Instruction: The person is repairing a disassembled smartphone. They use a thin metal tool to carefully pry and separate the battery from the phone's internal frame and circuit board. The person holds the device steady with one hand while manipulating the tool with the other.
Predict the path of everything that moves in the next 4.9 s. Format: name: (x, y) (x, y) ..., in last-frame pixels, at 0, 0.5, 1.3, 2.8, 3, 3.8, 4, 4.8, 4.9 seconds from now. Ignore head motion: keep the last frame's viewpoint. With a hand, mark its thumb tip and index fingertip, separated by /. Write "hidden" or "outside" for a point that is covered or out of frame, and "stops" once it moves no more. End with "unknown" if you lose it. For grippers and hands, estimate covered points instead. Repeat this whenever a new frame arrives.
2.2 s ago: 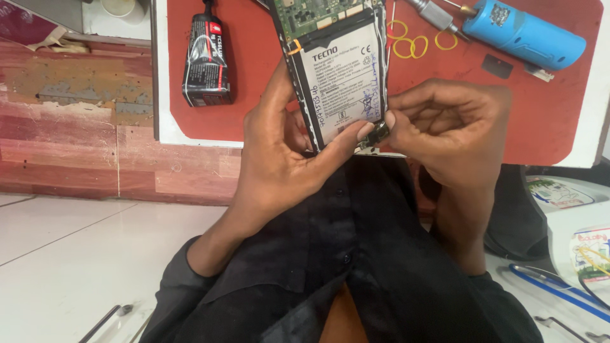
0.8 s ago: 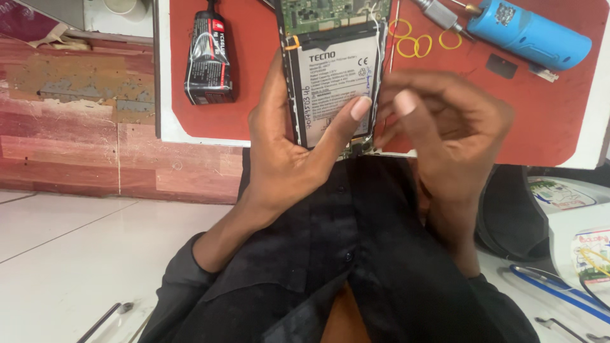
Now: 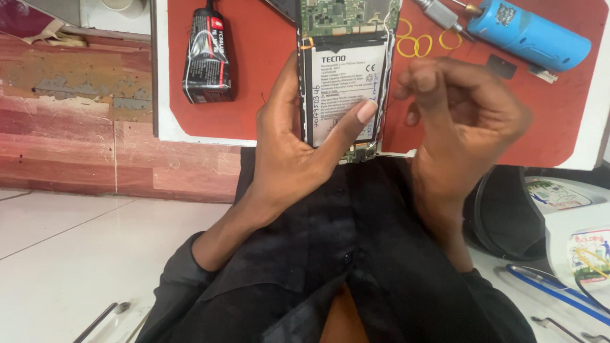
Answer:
opened Tecno smartphone: (347, 67) (342, 65) (365, 76) (360, 74) (358, 72) (354, 62) (338, 45) (330, 41) (330, 41)
thin white cable: (388, 67) (384, 67) (400, 76) (404, 75) (396, 69) (395, 54) (397, 41) (389, 38) (388, 39)
left hand: (370, 107)/(347, 63) (381, 134)/(333, 53) (383, 143)/(341, 66) (379, 144)/(333, 63) (381, 145)/(332, 64) (381, 136)/(330, 56) (376, 121)/(316, 33) (370, 110)/(308, 25) (369, 110)/(309, 25)
right hand: (423, 73)/(421, 76) (368, 155)/(384, 128) (388, 117)/(394, 92) (443, 53)/(442, 60) (449, 55)/(447, 54) (408, 21)/(413, 17) (416, 3)/(415, 10) outside/(408, 10) outside/(408, 11)

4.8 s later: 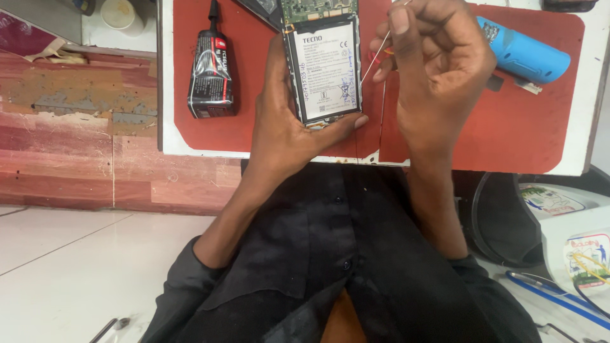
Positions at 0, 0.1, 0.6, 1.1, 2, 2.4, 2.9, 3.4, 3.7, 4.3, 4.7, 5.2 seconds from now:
opened Tecno smartphone: (324, 52) (324, 52) (331, 49) (322, 48) (330, 57) (328, 60) (340, 65) (330, 60) (333, 62) (334, 60) (331, 55) (326, 52)
thin white cable: (380, 50) (380, 51) (384, 54) (368, 45) (367, 48) (371, 51) (383, 57) (371, 53) (373, 55) (373, 56) (376, 58) (387, 61)
left hand: (363, 117)/(303, 37) (363, 118)/(304, 37) (358, 108)/(326, 45) (352, 108)/(330, 70) (354, 111)/(329, 66) (356, 110)/(331, 65) (353, 113)/(333, 66) (354, 112)/(332, 64) (355, 113)/(333, 68) (355, 116)/(333, 66) (355, 112)/(334, 66) (353, 106)/(333, 65)
right hand: (400, 14)/(398, 23) (401, 14)/(397, 25) (400, 24)/(395, 31) (401, 23)/(395, 15) (360, 101)/(363, 76) (356, 99)/(363, 74) (357, 102)/(366, 75) (363, 98)/(365, 73) (359, 97)/(364, 73) (368, 91)/(368, 74) (372, 79)/(375, 73) (376, 78)/(376, 72)

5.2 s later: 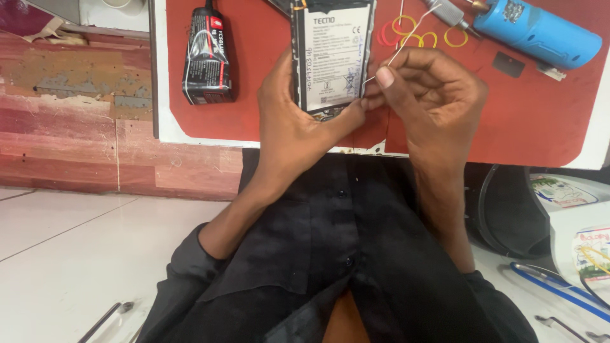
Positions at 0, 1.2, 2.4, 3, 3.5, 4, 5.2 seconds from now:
opened Tecno smartphone: (333, 42) (332, 47) (328, 44) (324, 52) (339, 56) (338, 55) (344, 56)
thin white cable: (397, 51) (391, 56) (379, 48) (358, 63) (370, 62) (378, 63) (387, 64)
left hand: (360, 100)/(339, 56) (355, 104)/(336, 62) (357, 102)/(341, 55) (360, 102)/(320, 38) (361, 106)/(311, 28) (357, 105)/(308, 24) (362, 101)/(322, 41)
right hand: (385, 70)/(385, 63) (376, 74)/(378, 62) (381, 93)/(381, 60) (375, 89)/(378, 63) (367, 54)/(399, 24) (402, 36)/(417, 31) (422, 45)/(430, 47)

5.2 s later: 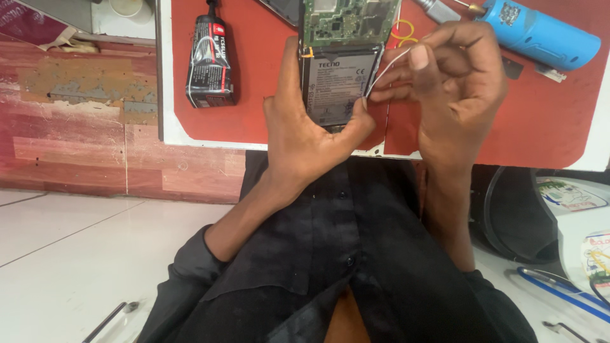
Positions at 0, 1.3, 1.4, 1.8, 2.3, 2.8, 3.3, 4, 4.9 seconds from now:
opened Tecno smartphone: (345, 59) (348, 62) (347, 62) (347, 60) (348, 61) (352, 61) (355, 62) (345, 70) (345, 73)
left hand: (362, 103)/(323, 44) (366, 100)/(331, 57) (366, 98)/(332, 60) (367, 98)/(334, 58) (367, 99)/(340, 60) (369, 100)/(346, 56) (367, 100)/(341, 35) (369, 93)/(329, 17) (373, 88)/(337, 23)
right hand: (421, 48)/(430, 50) (415, 46)/(429, 49) (416, 45)/(428, 48) (413, 49)/(427, 51) (408, 56)/(422, 57) (409, 52)/(423, 52) (407, 53)/(421, 50) (401, 58)/(416, 53) (393, 63)/(404, 60)

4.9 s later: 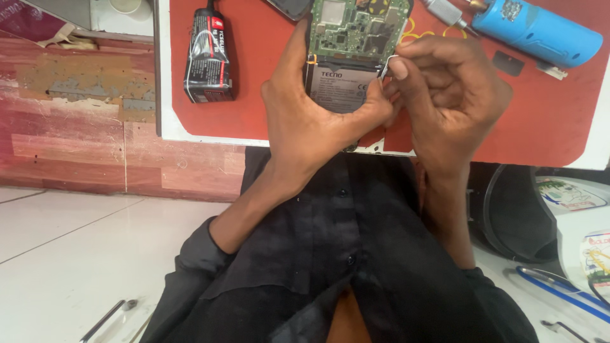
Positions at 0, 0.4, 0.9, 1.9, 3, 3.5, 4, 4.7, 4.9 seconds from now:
left hand: (379, 84)/(343, 17) (376, 84)/(344, 18) (379, 82)/(324, 4) (382, 59)/outside (375, 52)/outside (374, 53)/outside (373, 60)/outside (380, 66)/outside (378, 66)/outside
right hand: (399, 59)/(410, 55) (401, 57)/(409, 47) (401, 53)/(405, 49) (396, 50)/(417, 21) (394, 47)/(400, 39) (391, 44)/(400, 40) (394, 45)/(400, 35) (390, 52)/(392, 39) (387, 52)/(390, 41)

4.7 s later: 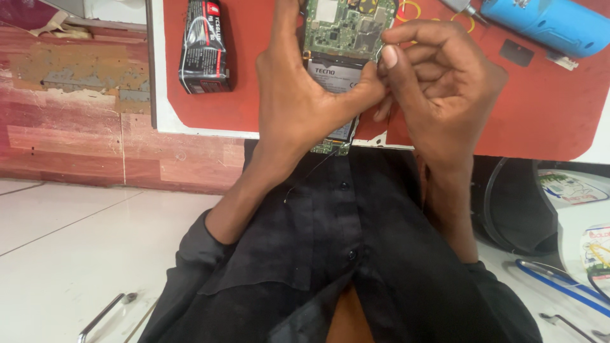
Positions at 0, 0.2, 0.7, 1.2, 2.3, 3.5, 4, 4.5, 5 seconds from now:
thin white cable: (378, 59) (375, 60) (375, 59) (375, 59) (377, 64) (384, 65) (374, 75) (378, 71) (380, 69)
left hand: (379, 62)/outside (377, 62)/outside (378, 66)/outside (371, 59)/outside (374, 58)/outside (378, 54)/(330, 3) (369, 51)/(330, 3) (374, 60)/outside (373, 61)/outside
right hand: (389, 47)/(391, 34) (387, 47)/(389, 36) (385, 51)/(386, 39) (388, 47)/(391, 42) (389, 48)/(400, 37) (390, 54)/(410, 13) (387, 57)/(391, 51) (389, 53)/(393, 43) (394, 56)/(414, 21)

